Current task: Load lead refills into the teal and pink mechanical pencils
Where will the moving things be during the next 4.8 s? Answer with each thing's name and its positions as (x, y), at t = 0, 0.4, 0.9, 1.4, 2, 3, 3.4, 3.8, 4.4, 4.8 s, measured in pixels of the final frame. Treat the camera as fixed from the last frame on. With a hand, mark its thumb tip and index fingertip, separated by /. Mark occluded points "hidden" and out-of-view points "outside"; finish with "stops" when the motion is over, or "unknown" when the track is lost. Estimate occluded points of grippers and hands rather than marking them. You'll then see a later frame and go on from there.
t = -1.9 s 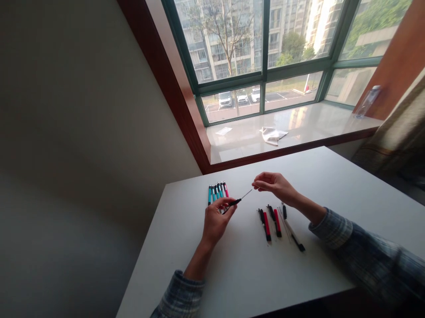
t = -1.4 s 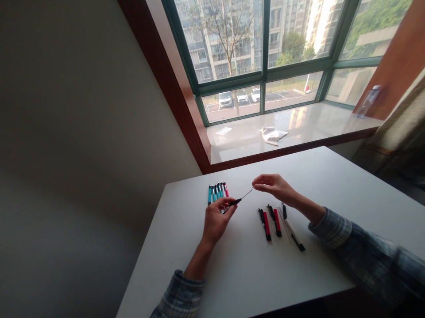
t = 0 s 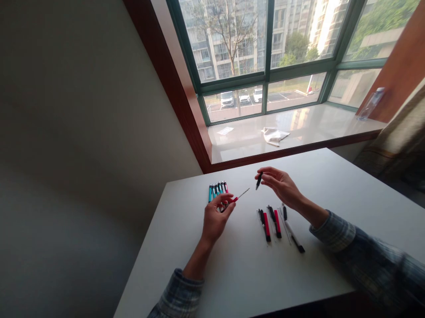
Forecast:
black pen grip section: (259, 180) (256, 184) (254, 187) (253, 189) (248, 194) (251, 196) (248, 200) (247, 204) stops
left hand: (235, 202)/(235, 197) (231, 201)/(232, 197) (231, 202)/(233, 199) (233, 203)/(235, 201) (238, 205)/(240, 201) stops
right hand: (262, 177)/(256, 173) (258, 182)/(250, 179) (256, 187)/(253, 185) (254, 192)/(252, 186) (252, 196)/(247, 190) (252, 200)/(250, 196) (250, 203)/(248, 200) (248, 200)/(253, 207) (252, 202)/(251, 198) (250, 201)/(250, 204)

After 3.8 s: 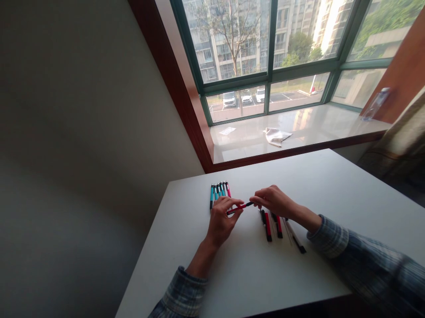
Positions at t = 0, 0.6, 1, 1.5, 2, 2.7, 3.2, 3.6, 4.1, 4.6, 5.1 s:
left hand: (242, 209)/(245, 204) (241, 207)/(242, 201) (241, 208)/(243, 202) (240, 207)/(242, 201) (240, 207)/(242, 201) (241, 206)/(242, 200) (240, 205)/(242, 202) (238, 204)/(239, 201) (239, 204)/(240, 203) (208, 190)/(222, 183) (213, 192)/(223, 183)
right hand: (250, 200)/(254, 207) (254, 202)/(253, 199) (251, 202)/(252, 204) (252, 201)/(251, 198) (251, 203)/(252, 202) (249, 203)/(252, 204) (248, 202)/(251, 202) (248, 206)/(248, 200) (247, 203)/(253, 205) (248, 200)/(251, 201) (247, 207)/(252, 206)

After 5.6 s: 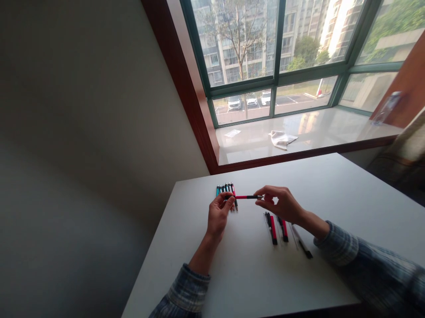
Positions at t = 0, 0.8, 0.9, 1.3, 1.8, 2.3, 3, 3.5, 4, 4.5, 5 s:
black pen grip section: (252, 197) (250, 207) (245, 209) (232, 208) (240, 200) stops
black pen grip section: (268, 220) (268, 220) (268, 220) (268, 220) (268, 220) (268, 220) (262, 207) (248, 205) (249, 206) (252, 207) (252, 208)
left hand: (236, 198)/(234, 196) (221, 194)/(219, 192) (221, 194)/(218, 192) (219, 196)/(217, 194) (223, 196)/(222, 194) (228, 194)/(228, 193) (241, 200)/(239, 194) (254, 210)/(249, 201) (252, 209)/(252, 206) stops
right hand: (257, 203)/(255, 198) (250, 215)/(247, 210) (246, 216)/(243, 212) (237, 214)/(233, 210) (267, 216)/(260, 203) (271, 227)/(259, 209) (263, 217)/(254, 199) (262, 212)/(258, 203) (263, 203)/(262, 203) (261, 205)/(257, 202) (259, 205)/(259, 206)

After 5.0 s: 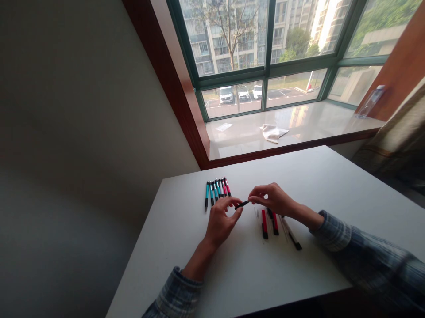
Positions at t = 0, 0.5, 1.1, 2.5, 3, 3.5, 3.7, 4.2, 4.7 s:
pink pen barrel: (264, 223) (264, 223) (264, 223) (264, 223) (264, 219) (257, 214) (247, 216) (242, 209) (241, 208)
black pen grip section: (242, 204) (242, 203) (242, 204) (229, 195) (233, 196) (235, 196) (239, 198) (235, 199) (235, 199)
left hand: (243, 208)/(243, 204) (242, 206)/(242, 204) (244, 207)/(242, 204) (227, 195)/(229, 189) (240, 204)/(237, 194) (242, 207)/(241, 199) (244, 210)/(247, 205) (241, 209)/(240, 205) (239, 209)/(238, 205)
right hand: (249, 201)/(248, 202) (249, 200)/(248, 199) (249, 203)/(249, 202) (254, 231)/(247, 202) (266, 241)/(254, 208) (260, 234)/(247, 203) (252, 235)/(237, 206) (262, 229)/(258, 227) (260, 232)/(261, 235)

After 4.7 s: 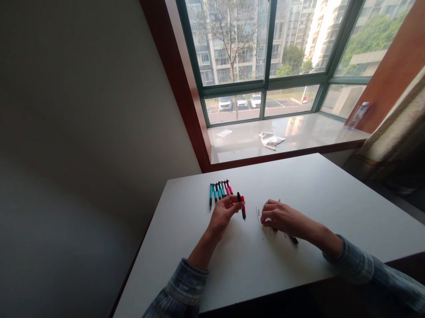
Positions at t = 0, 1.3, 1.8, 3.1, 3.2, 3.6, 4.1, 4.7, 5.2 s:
pink pen barrel: (243, 207) (243, 207) (239, 204) (242, 206) (241, 204) (237, 200) (239, 206) (244, 211) (245, 211)
black pen grip section: (239, 197) (240, 199) (235, 196) (240, 199) (238, 197) (229, 194) (237, 195) (245, 201) (246, 200)
thin pen refill: (260, 222) (260, 222) (258, 218) (245, 191) (244, 191) (243, 189) (242, 188) (251, 194) (251, 194)
left hand: (245, 203)/(243, 201) (246, 205)/(246, 202) (242, 201)/(239, 198) (246, 203)/(245, 201) (244, 203)/(244, 200) (236, 199)/(234, 195) (243, 201)/(242, 198) (251, 206)/(249, 204) (251, 205)/(250, 203)
right hand: (262, 224)/(263, 227) (255, 201)/(255, 202) (259, 228)/(261, 228) (246, 197)/(245, 193) (251, 198)/(248, 196) (256, 212)/(257, 215) (254, 183)/(250, 182) (258, 183)/(255, 182) (257, 187)/(253, 185)

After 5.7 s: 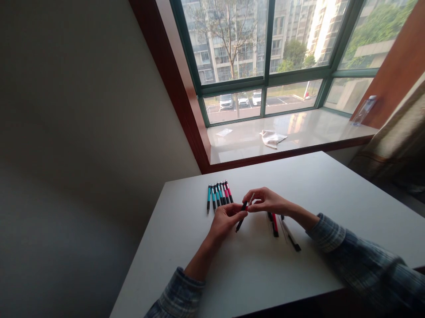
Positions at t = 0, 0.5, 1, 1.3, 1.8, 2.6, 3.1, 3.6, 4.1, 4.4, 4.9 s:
pink pen barrel: (242, 218) (230, 205) (226, 203) (226, 204) (229, 205) (235, 208) stops
black pen grip section: (244, 206) (260, 179) (254, 189) (254, 191) (253, 191) (247, 201) stops
thin pen refill: (250, 199) (239, 193) (239, 195) (241, 197) (242, 197) hidden hidden hidden hidden hidden hidden
left hand: (250, 212)/(249, 209) (238, 205)/(237, 202) (231, 204)/(233, 200) (231, 204)/(233, 202) (233, 206)/(236, 204) (239, 208)/(240, 206) stops
right hand: (248, 210)/(245, 206) (261, 179)/(253, 176) (256, 192)/(253, 189) (256, 194)/(253, 191) (255, 195)/(251, 191) (250, 204)/(248, 199) (250, 201)/(247, 198) (251, 199)/(251, 202) (250, 203)/(250, 202) stops

